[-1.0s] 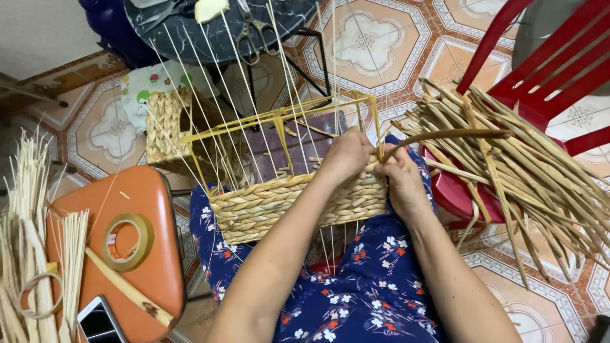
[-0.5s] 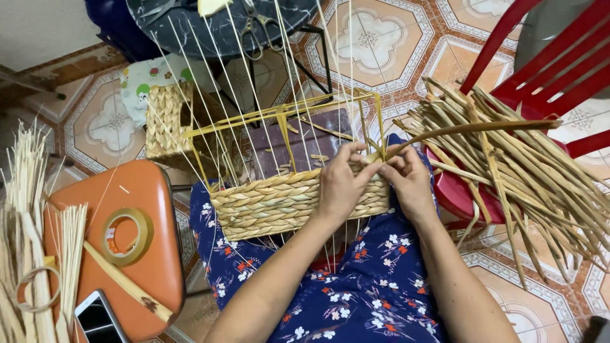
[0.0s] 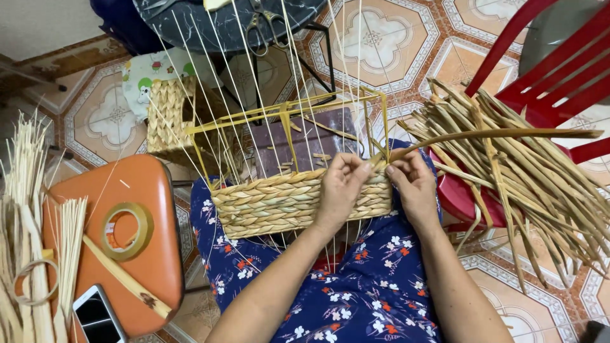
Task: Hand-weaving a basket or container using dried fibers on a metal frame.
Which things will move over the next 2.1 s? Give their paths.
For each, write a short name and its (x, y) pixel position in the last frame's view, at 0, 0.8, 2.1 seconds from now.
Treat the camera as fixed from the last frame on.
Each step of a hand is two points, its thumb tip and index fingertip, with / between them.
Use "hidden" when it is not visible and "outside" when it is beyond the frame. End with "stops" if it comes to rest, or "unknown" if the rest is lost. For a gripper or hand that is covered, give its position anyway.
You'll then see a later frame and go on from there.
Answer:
long dried fiber strand: (486, 133) (332, 183) (371, 172)
left hand: (368, 166)/(364, 165) (344, 209)/(353, 214) (367, 208)/(366, 161)
right hand: (389, 167)/(391, 156) (390, 163)/(385, 151) (387, 153)/(389, 141)

